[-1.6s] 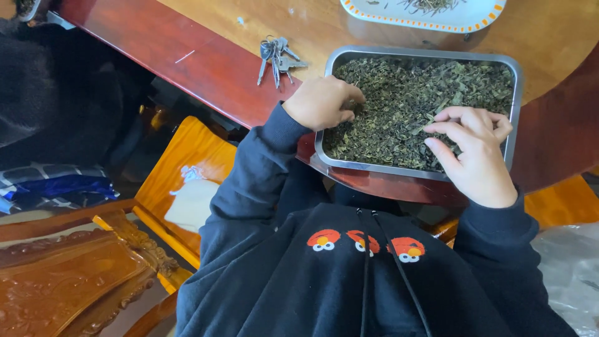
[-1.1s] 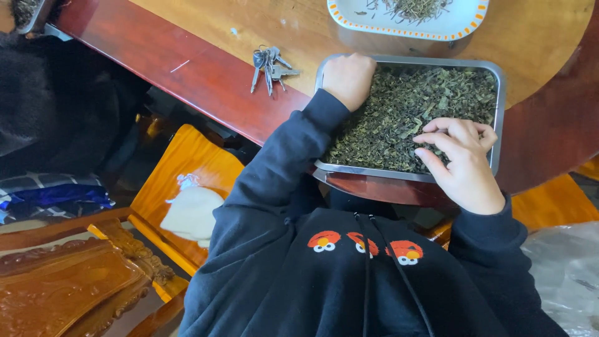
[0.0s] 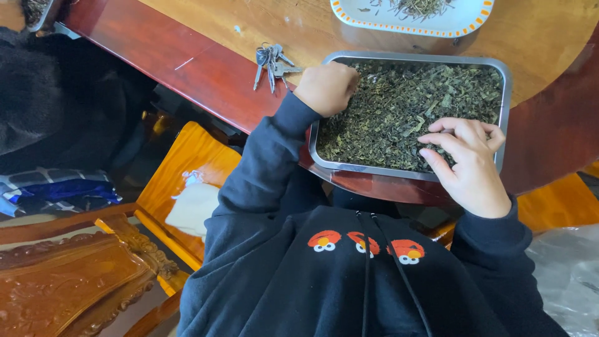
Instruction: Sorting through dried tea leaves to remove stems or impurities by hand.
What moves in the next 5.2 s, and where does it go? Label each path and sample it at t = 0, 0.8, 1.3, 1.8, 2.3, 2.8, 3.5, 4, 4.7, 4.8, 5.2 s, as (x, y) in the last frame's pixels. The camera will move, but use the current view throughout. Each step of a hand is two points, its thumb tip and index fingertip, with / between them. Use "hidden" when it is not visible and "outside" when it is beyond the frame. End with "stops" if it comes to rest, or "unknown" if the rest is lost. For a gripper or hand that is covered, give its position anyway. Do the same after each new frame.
left hand: (346, 87)/(351, 90) (365, 87)/(362, 91) (387, 164)/(384, 123) (359, 117)/(362, 106) (344, 125)/(355, 109) (333, 128)/(353, 122) (334, 135)/(354, 126) stops
right hand: (423, 148)/(422, 143) (422, 151)/(421, 146) (421, 151)/(424, 143) (423, 153)/(424, 145) (399, 136)/(401, 130) (384, 118)/(386, 116) (404, 127)/(402, 116) (421, 113)/(415, 115) (396, 140)/(393, 120) (402, 121)/(403, 110) (421, 98)/(417, 97)

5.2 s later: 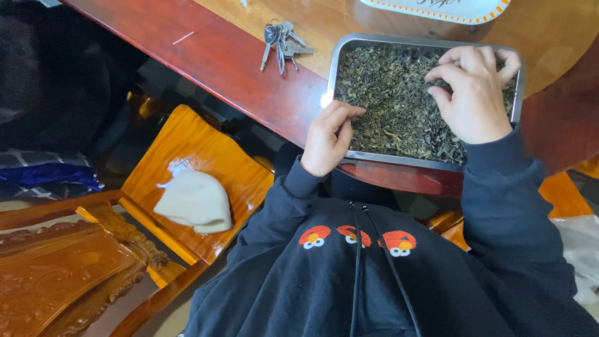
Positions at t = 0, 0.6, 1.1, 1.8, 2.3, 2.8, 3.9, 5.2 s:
left hand: (344, 120)/(363, 112) (343, 119)/(363, 111) (344, 120)/(364, 112) (377, 123)/(380, 112) (381, 120)/(381, 119) (368, 120)/(367, 119) (363, 121)/(368, 117) (363, 126)/(369, 125)
right hand: (433, 85)/(430, 83) (406, 109)/(410, 112) (409, 109)/(407, 113) (407, 116)/(411, 118) (405, 117)/(406, 119) (467, 10)/(483, 10) (421, 118)/(425, 119) outside/(479, 1)

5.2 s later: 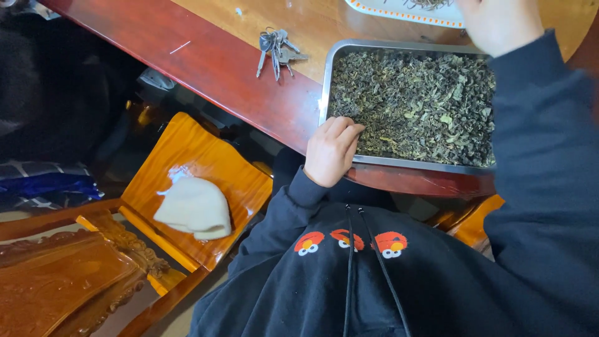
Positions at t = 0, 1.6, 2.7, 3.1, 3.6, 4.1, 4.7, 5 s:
left hand: (356, 131)/(363, 130) (355, 134)/(363, 129) (355, 134)/(363, 129) (392, 149)/(388, 116) (370, 108)/(373, 95) (364, 94)/(368, 67) (354, 112)/(359, 109) (343, 116)/(350, 113)
right hand: (465, 4)/(465, 9) (363, 75)/(358, 76) (432, 11)/(455, 32) (426, 97)/(426, 91) (419, 126)/(423, 122) (401, 133)/(404, 132) (437, 100)/(436, 102) (431, 100)/(432, 103)

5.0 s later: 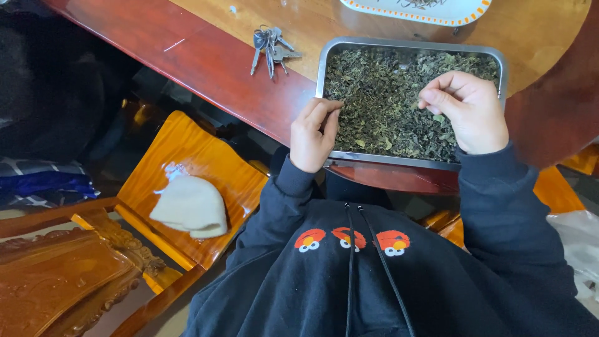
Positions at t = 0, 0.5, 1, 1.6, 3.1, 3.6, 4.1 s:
left hand: (335, 109)/(342, 106) (336, 112)/(341, 109) (337, 113)/(344, 110) (340, 114)/(345, 110) (340, 115)/(347, 110) (360, 140)/(361, 128) (355, 137)/(357, 131)
right hand: (423, 93)/(424, 95) (430, 77)/(430, 86) (407, 98)/(403, 99) (406, 124)/(403, 115) unknown

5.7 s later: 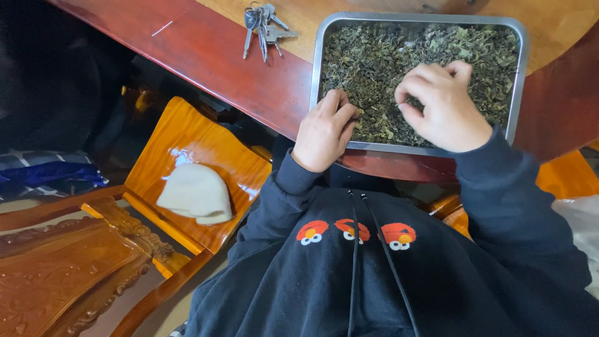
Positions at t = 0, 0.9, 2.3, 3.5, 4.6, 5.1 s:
left hand: (351, 121)/(353, 117) (354, 120)/(354, 115) (396, 76)/(391, 69) (403, 91)/(400, 98) (411, 1)/(413, 9) (405, 106)/(397, 113)
right hand: (402, 102)/(405, 107) (486, 13)/outside (483, 57)/(477, 63) (486, 58)/(480, 65) (495, 59)/(486, 65) (494, 58)/(486, 64)

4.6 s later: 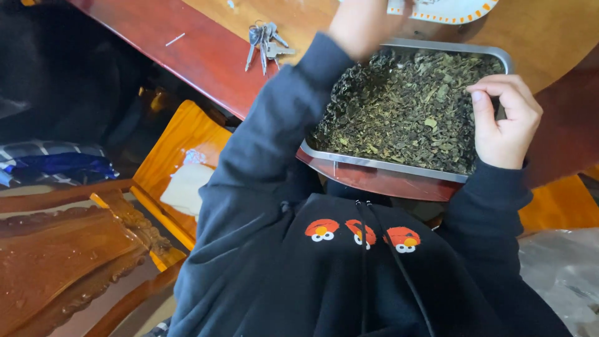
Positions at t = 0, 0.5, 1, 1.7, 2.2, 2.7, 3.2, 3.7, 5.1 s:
dried tea leaves: (407, 110) (409, 107) (411, 107) (409, 105) (408, 105) (407, 107) (407, 104) (409, 105) (399, 97)
left hand: (403, 25)/(406, 32) (394, 122)/(387, 128) (381, 102)/(375, 109) (400, 22)/(389, 29) (391, 143)/(400, 103) (364, 87)/(367, 73) (401, 89)/(400, 85) (400, 88)/(395, 91) (339, 121)/(341, 122)
right hand: (477, 85)/(469, 89) (476, 83)/(470, 88) (474, 84)/(468, 89) (473, 85)/(467, 90) (475, 84)/(468, 90) (473, 86)/(467, 90) (474, 85)/(467, 89) (474, 86)/(468, 89) (389, 92)/(387, 92)

